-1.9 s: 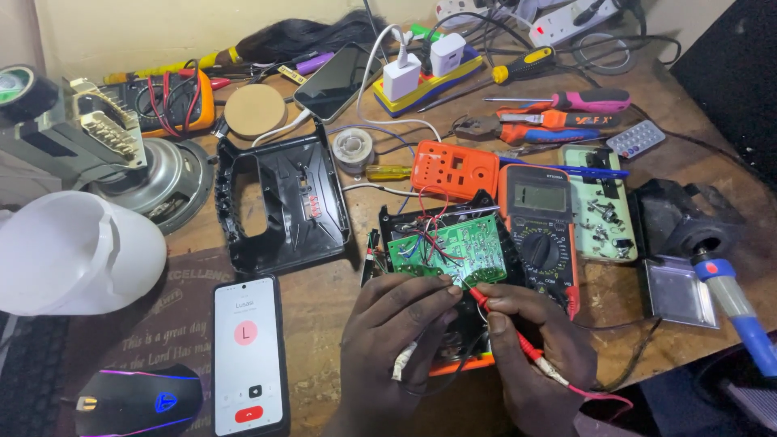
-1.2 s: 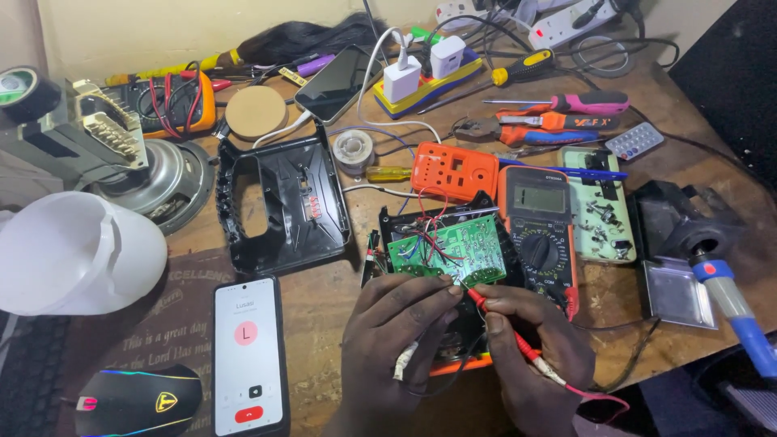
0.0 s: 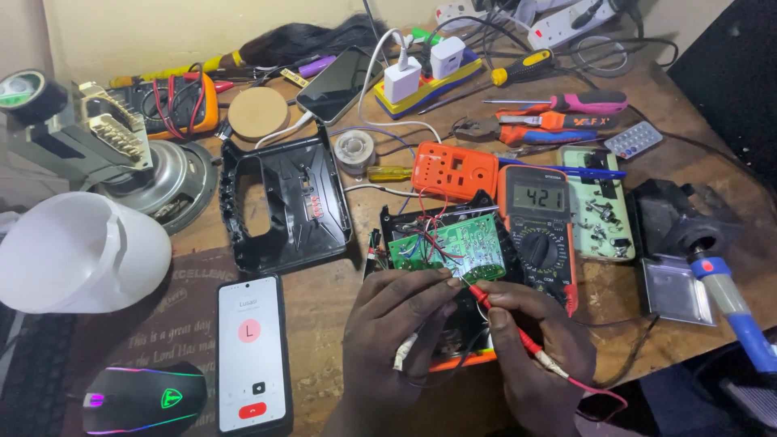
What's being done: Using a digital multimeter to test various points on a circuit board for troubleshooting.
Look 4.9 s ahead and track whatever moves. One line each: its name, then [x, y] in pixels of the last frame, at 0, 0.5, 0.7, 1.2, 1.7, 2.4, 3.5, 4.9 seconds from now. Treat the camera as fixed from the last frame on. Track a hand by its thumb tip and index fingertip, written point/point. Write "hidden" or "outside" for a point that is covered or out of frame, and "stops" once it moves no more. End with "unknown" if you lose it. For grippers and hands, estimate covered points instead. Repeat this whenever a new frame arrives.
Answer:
red multimeter probe: [517, 333] [517, 333] [518, 333] [529, 334] [572, 303] [570, 311] [520, 310] [528, 311]
black multimeter probe with white tape: [420, 329] [419, 330] [420, 330] [415, 332] [413, 332] [403, 328] stops
left hand: [446, 305]/[459, 282] [446, 304]/[460, 285] [447, 306]/[459, 283] [445, 312]/[459, 292] [443, 312]/[456, 300] [432, 310]/[441, 300] [433, 310]/[441, 297] [437, 305]/[442, 293]
right hand: [497, 311]/[492, 299] [498, 308]/[491, 301] [497, 309]/[489, 302] [505, 311]/[496, 301] [548, 268]/[525, 252] [536, 292]/[530, 265] [487, 297]/[482, 292] [496, 302]/[488, 298]

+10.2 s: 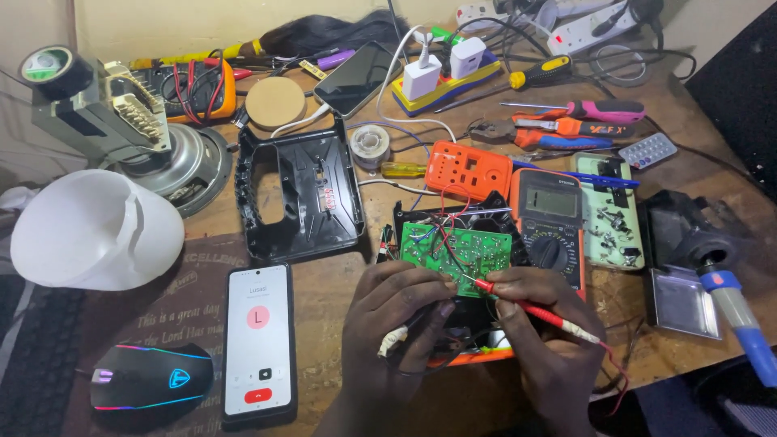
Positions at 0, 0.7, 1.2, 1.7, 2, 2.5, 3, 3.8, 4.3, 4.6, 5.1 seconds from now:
red multimeter probe: [532, 311] [534, 312] [532, 315] [529, 314] [540, 314] [536, 320] [553, 312] [563, 281] [558, 269] [552, 270] [549, 273]
black multimeter probe with white tape: [413, 320] [415, 320] [414, 321] [413, 321] [413, 322] [413, 322] [414, 322] [424, 326] [415, 326] [394, 319] [389, 309]
left hand: [448, 302]/[455, 293] [447, 304]/[457, 294] [448, 304]/[457, 294] [448, 303]/[454, 295] [449, 303]/[455, 295] [448, 304]/[454, 295] [448, 303]/[457, 294] [458, 308]/[462, 300] [451, 311]/[456, 303] [423, 299]/[431, 278] [424, 293]/[432, 270]
right hand: [502, 299]/[498, 294] [503, 300]/[499, 295] [498, 301]/[495, 299] [500, 301]/[495, 299] [514, 302]/[506, 301] [506, 309]/[501, 307] [526, 305]/[521, 293] [513, 289]/[528, 250] [504, 277]/[513, 230] stops

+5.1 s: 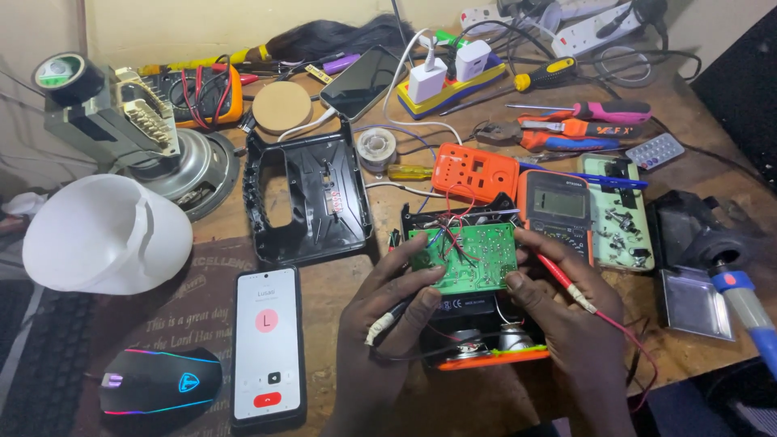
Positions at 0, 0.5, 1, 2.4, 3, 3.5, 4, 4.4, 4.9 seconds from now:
red multimeter probe: [559, 274] [558, 273] [569, 277] [523, 326] [526, 324] [529, 320] [528, 301] [538, 305] [537, 306]
right hand: [509, 279]/[517, 233] [507, 279]/[516, 235] [545, 264]/[537, 232] [495, 306]/[495, 306] [498, 303]/[497, 304] [502, 301]/[500, 299] [493, 285]/[492, 299] [509, 283]/[503, 295] [504, 281]/[499, 296]

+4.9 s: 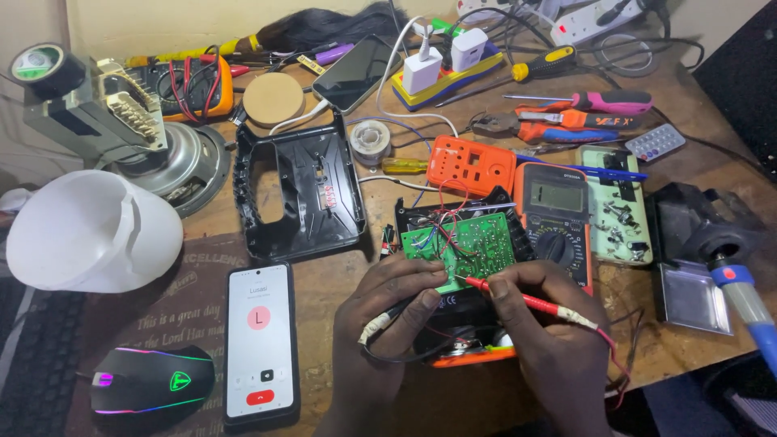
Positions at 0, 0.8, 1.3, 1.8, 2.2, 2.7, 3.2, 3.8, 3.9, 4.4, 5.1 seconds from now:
red multimeter probe: [532, 302] [574, 282] [543, 303] [545, 302] [516, 336] [503, 331] [503, 331] [514, 338] [511, 339] [507, 343] [513, 339]
green circuit board: [458, 252] [458, 255] [448, 272] stops
left hand: [437, 295]/[444, 281] [436, 297]/[442, 279] [421, 298]/[434, 288] [429, 306]/[438, 297] [424, 307]/[433, 293] [422, 304]/[432, 294] [422, 303]/[431, 294] [422, 303]/[432, 293] [424, 300]/[431, 292] [428, 301]/[432, 288] [430, 300]/[436, 288]
right hand: [499, 277]/[494, 292] [549, 259]/[528, 243] [509, 285]/[496, 269] [509, 288]/[503, 271] [488, 316]/[478, 309] [480, 310]/[479, 307] [481, 312]/[479, 309] [492, 323]/[493, 319] [488, 323]/[486, 320] [480, 322]/[479, 323] [491, 319]/[491, 315]

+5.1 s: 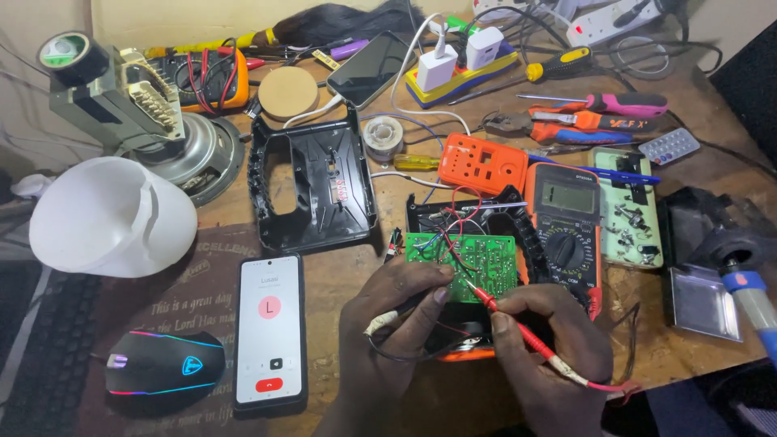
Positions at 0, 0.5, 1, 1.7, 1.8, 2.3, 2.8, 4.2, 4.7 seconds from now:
red multimeter probe: [526, 334] [529, 333] [535, 339] [536, 337] [536, 336] [535, 336] [535, 333] [565, 315] [559, 337]
right hand: [504, 313]/[503, 310] [507, 310]/[506, 314] [511, 319]/[508, 320] [513, 317]/[513, 317] [510, 318]/[509, 318] [509, 315]/[508, 315] [511, 316]/[510, 316] [551, 284]/[528, 303] [513, 316]/[507, 307]

